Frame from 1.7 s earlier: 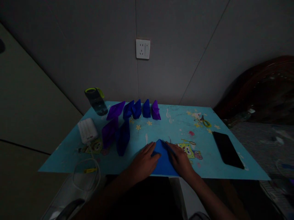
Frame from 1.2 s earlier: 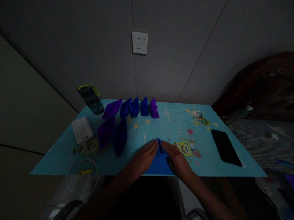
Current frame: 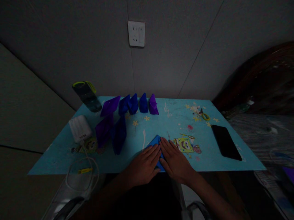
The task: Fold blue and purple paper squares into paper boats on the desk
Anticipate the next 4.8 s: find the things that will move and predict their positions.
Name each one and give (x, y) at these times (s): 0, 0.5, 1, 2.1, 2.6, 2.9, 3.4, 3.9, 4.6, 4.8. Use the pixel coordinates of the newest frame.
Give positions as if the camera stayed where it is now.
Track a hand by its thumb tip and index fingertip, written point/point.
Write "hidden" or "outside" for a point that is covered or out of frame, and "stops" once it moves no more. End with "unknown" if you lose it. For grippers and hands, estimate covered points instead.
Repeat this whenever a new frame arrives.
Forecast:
blue origami paper: (159, 156) (162, 155) (163, 156) (160, 156) (160, 156) (159, 163) (164, 157) (161, 153) (162, 158) (163, 154)
left hand: (160, 170)/(162, 152) (160, 171)/(163, 156) (159, 169)/(163, 156) (151, 160)/(156, 158) (149, 158)/(154, 155) (144, 185)/(151, 166) (141, 149)/(149, 143) (144, 150)/(151, 146) (161, 178)/(164, 159) (161, 164)/(162, 154)
right hand: (161, 160)/(158, 144) (169, 148)/(164, 135) (157, 134)/(152, 125) (177, 161)/(170, 157) (174, 157)/(167, 153) (178, 179)/(171, 163) (187, 151)/(182, 147) (180, 151)/(172, 148) (184, 160)/(174, 153) (183, 156)/(175, 148)

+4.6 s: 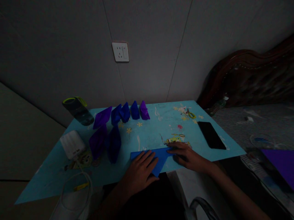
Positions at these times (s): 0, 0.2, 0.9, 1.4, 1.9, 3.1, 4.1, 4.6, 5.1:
blue origami paper: (157, 159) (158, 155) (161, 151) (158, 154) (157, 156) (156, 172) (150, 141) (154, 136) (157, 141)
left hand: (158, 179)/(159, 160) (156, 165)/(157, 156) (152, 153)/(153, 150) (153, 154)/(159, 150) (155, 170)/(158, 157) (144, 181)/(150, 171) (140, 147)/(138, 145) (135, 145)/(136, 144) (143, 150)/(145, 156)
right hand: (177, 157)/(167, 153) (175, 154)/(168, 147) (173, 154)/(170, 153) (172, 152)/(169, 152) (170, 152)/(169, 153) (178, 172)/(169, 166) (169, 142)/(166, 139) (170, 139)/(169, 139) (172, 139)/(171, 138)

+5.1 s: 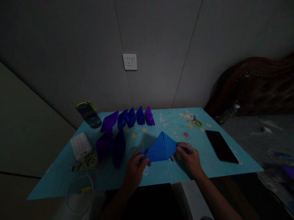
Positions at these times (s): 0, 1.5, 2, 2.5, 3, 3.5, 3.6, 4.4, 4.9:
blue origami paper: (161, 149) (156, 143) (156, 143) (156, 143) (153, 140) (153, 151) (152, 153) (155, 157) (154, 162)
left hand: (147, 157)/(148, 163) (138, 148)/(136, 147) (142, 157)/(143, 148) (139, 156)/(143, 149) (151, 155)/(151, 155) (145, 160)/(149, 166) (140, 161)/(143, 163) (152, 159)/(154, 151) (150, 175)/(152, 165)
right hand: (177, 147)/(176, 146) (172, 149)/(172, 148) (173, 149)/(172, 143) (175, 150)/(172, 144) (156, 163)/(152, 154) (163, 165)/(153, 159) (162, 167)/(151, 164) (159, 175)/(153, 169) (162, 178)/(155, 174)

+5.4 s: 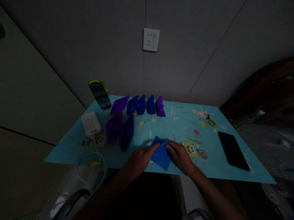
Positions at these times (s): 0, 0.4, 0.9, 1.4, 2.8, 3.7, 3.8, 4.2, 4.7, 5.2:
blue origami paper: (161, 153) (162, 154) (161, 153) (162, 154) (165, 179) (161, 154) (161, 155) stops
left hand: (152, 153)/(159, 145) (150, 154)/(160, 145) (149, 152)/(158, 145) (151, 151)/(158, 146) (152, 178)/(159, 172) (149, 148)/(152, 147) (149, 148)/(154, 144) (151, 149)/(153, 145) (152, 149)/(158, 144) (153, 155)/(159, 150)
right hand: (166, 145)/(164, 150) (167, 144)/(165, 144) (165, 144)/(165, 145) (165, 144)/(164, 143) (178, 175)/(169, 169) (169, 149)/(170, 149) (169, 149)/(168, 148) (165, 147)/(163, 146) (168, 147)/(167, 147) (171, 155)/(165, 153)

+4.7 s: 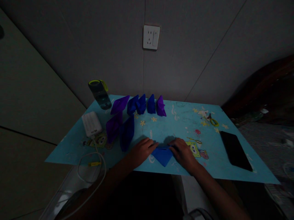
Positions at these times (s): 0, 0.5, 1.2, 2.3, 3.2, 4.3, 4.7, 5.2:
blue origami paper: (163, 155) (163, 156) (164, 156) (157, 143) (165, 140) (166, 145) (166, 152) (168, 156)
left hand: (152, 149)/(158, 144) (153, 155)/(160, 150) (155, 167)/(165, 159) (155, 143)/(155, 137) (162, 142)/(161, 138) (157, 147)/(159, 138) (167, 154)/(165, 142) (171, 159)/(173, 156)
right hand: (169, 147)/(168, 147) (172, 155)/(166, 153) (173, 159)/(166, 155) (179, 144)/(173, 132) (169, 146)/(164, 138) (178, 149)/(172, 146) (177, 155)/(167, 152) (168, 149)/(164, 153)

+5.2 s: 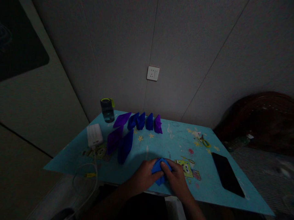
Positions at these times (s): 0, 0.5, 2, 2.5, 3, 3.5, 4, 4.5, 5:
blue origami paper: (161, 170) (161, 173) (168, 176) (163, 165) (162, 160) (164, 162) (166, 165) (167, 177) (167, 165)
left hand: (164, 173)/(165, 171) (157, 165)/(157, 160) (177, 205)/(172, 173) (163, 168)/(159, 160) (163, 167)/(160, 170) (165, 176)/(159, 183) (164, 179)/(159, 185) (161, 188)/(155, 196) (158, 177)/(157, 186)
right hand: (161, 163)/(158, 168) (169, 155)/(164, 157) (180, 151)/(178, 150) (168, 154)/(161, 158) (164, 159)/(157, 167) (171, 157)/(161, 163) (175, 157)/(167, 157) (184, 156)/(177, 157) unknown

